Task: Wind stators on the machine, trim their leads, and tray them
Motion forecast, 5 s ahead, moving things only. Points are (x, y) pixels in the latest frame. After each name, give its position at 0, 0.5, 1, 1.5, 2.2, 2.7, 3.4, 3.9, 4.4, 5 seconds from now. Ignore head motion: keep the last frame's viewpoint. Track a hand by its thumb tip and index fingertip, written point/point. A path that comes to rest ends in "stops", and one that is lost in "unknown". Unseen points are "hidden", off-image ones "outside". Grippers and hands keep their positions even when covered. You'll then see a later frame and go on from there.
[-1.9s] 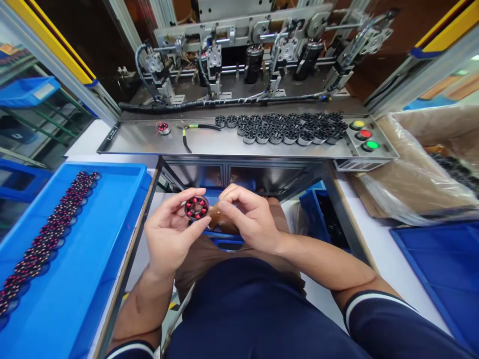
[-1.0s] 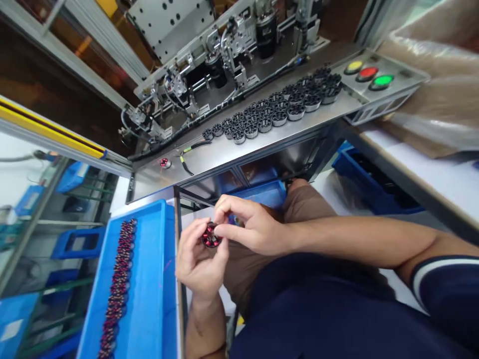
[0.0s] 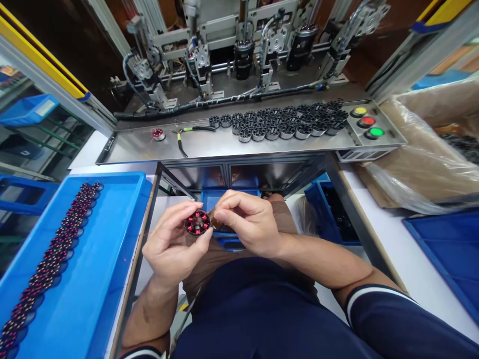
stator with red windings: (198, 222) (193, 226) (191, 232) (197, 236) (199, 225) (204, 215) (209, 219) (208, 222) (210, 222) (213, 227)
left hand: (210, 223)/(199, 206) (204, 227)/(198, 209) (206, 237)/(196, 212) (203, 249)/(210, 217) (220, 235)/(190, 210) (192, 225)/(198, 205) (205, 237)/(204, 211) (221, 235)/(195, 217) (219, 231)/(202, 212) (214, 232)/(207, 217)
right hand: (211, 212)/(216, 221) (210, 222)/(209, 222) (209, 242)/(204, 230) (205, 258)/(202, 255) (214, 220)/(213, 229) (216, 210)/(217, 220) (220, 215)/(220, 223) (218, 208)/(224, 220) stops

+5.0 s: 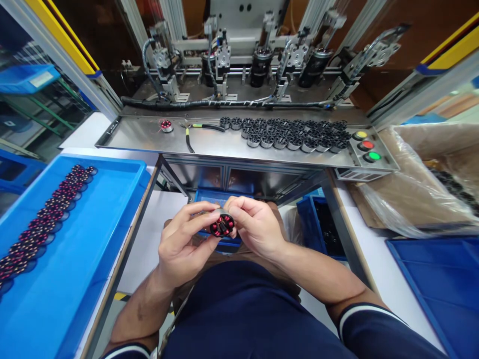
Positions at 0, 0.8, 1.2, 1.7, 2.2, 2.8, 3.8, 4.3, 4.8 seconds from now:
stator with red windings: (222, 224) (226, 224) (225, 223) (220, 218) (221, 209) (223, 206) (233, 217) (216, 201) (227, 209)
left hand: (219, 230)/(219, 213) (222, 227)/(229, 218) (222, 227)/(225, 214) (198, 224)/(213, 202) (223, 227)/(219, 198) (215, 211)/(222, 200) (233, 227)/(224, 203) (220, 218)/(206, 200) (227, 229)/(211, 181)
right hand: (228, 207)/(230, 219) (235, 233)/(237, 232) (232, 235)/(234, 221) (233, 212)/(235, 220) (239, 203)/(241, 212) (243, 204)/(244, 213) (251, 202)/(250, 214) (224, 219)/(225, 228) (223, 224)/(223, 202)

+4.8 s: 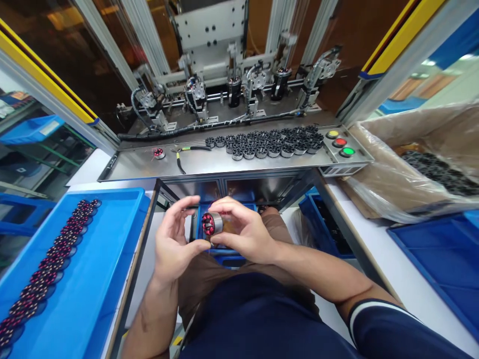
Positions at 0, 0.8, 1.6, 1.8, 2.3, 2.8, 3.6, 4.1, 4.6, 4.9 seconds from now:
stator with red windings: (212, 223) (210, 226) (193, 247) (175, 230) (157, 232) (163, 231) (180, 227) (180, 231) (183, 232) (183, 234)
wire cutters with green-black handles: (181, 152) (181, 152) (181, 152) (181, 152) (181, 156) (212, 205) (215, 248) (214, 248) (214, 244) (212, 243)
left hand: (213, 242)/(196, 200) (216, 236)/(207, 214) (197, 255)/(193, 239) (181, 241)/(170, 222) (151, 233)/(151, 225) (170, 234)/(161, 218) (187, 232)/(178, 215) (180, 233)/(176, 224) (184, 236)/(179, 225) (185, 239)/(180, 228)
right hand: (209, 238)/(207, 217) (218, 225)/(225, 233) (202, 196)/(212, 201) (179, 165)/(184, 149) (186, 164)/(182, 152) (212, 227)/(205, 200) (223, 257)/(203, 234) (223, 258)/(201, 234) (225, 252)/(202, 230) (223, 254)/(199, 229)

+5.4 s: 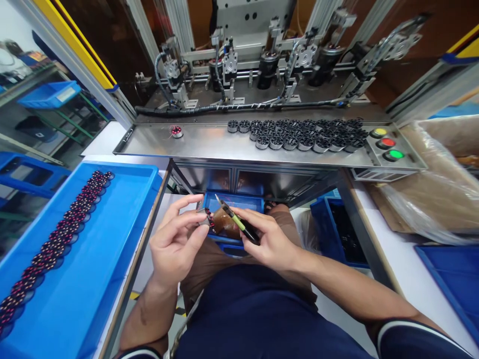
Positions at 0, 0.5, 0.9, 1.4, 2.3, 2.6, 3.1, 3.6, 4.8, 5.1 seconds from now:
stator with red windings: (204, 216) (206, 220) (203, 218) (201, 220) (201, 218) (179, 218) (179, 215) (179, 215) (35, 283) (39, 281)
wire cutters with green-black handles: (235, 218) (252, 236) (245, 244) (237, 241) (238, 227) (240, 229) (237, 235) (238, 240) (204, 137) (201, 138)
left hand: (207, 224)/(206, 215) (210, 224)/(208, 212) (205, 226)/(193, 210) (202, 229)/(183, 212) (204, 228)/(184, 210) (168, 222)/(178, 194) (168, 217)/(178, 193) (169, 214)/(180, 193) (42, 267)/(37, 269) (43, 265)/(36, 268)
right hand: (244, 235)/(225, 209) (260, 256)/(235, 222) (261, 276)/(226, 232) (252, 274)/(222, 231) (245, 253)/(226, 218) (245, 252)/(232, 220) (245, 262)/(233, 231) (244, 264)/(233, 236) (204, 144)/(209, 132) (204, 143)/(209, 136)

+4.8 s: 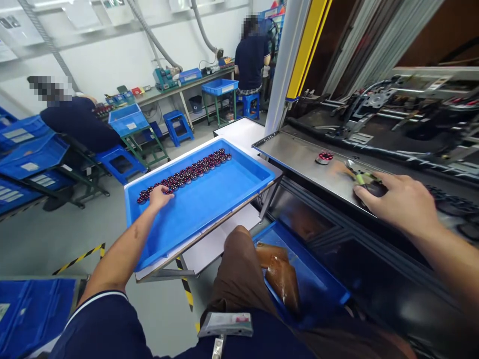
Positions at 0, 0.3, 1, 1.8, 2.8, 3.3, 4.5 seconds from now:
stator with red windings: (324, 158) (324, 158) (324, 158) (326, 152) (363, 278) (371, 279) (394, 311)
wire cutters with green-black handles: (362, 178) (359, 178) (366, 185) (361, 176) (348, 168) stops
right hand: (356, 185)/(371, 175) (358, 185)/(368, 180) (370, 180)/(380, 174) (356, 180)/(364, 176) outside/(411, 347) outside/(364, 341) outside

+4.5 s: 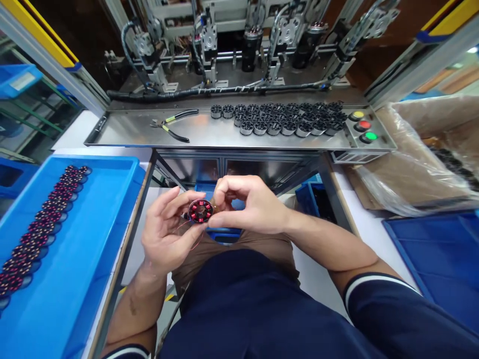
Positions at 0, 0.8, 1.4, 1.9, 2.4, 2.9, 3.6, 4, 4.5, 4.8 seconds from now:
stator with red windings: (200, 211) (203, 212) (201, 213) (191, 213) (197, 217) (191, 220) (197, 225) (203, 219) (203, 220) (202, 211)
left hand: (210, 222)/(178, 186) (217, 214)/(201, 194) (213, 218)/(200, 202) (205, 218)/(187, 198) (209, 223)/(195, 202) (202, 223)/(195, 202) (206, 234)/(202, 207) (209, 231)/(208, 204) (222, 229)/(195, 208) (212, 234)/(200, 189)
right hand: (204, 224)/(221, 208) (214, 212)/(222, 210) (209, 209)/(215, 203) (208, 216)/(211, 214) (212, 209)/(215, 217) (207, 217)/(207, 219) (207, 247)/(197, 225) (211, 234)/(206, 234) (217, 219)/(214, 223) (216, 209)/(215, 216)

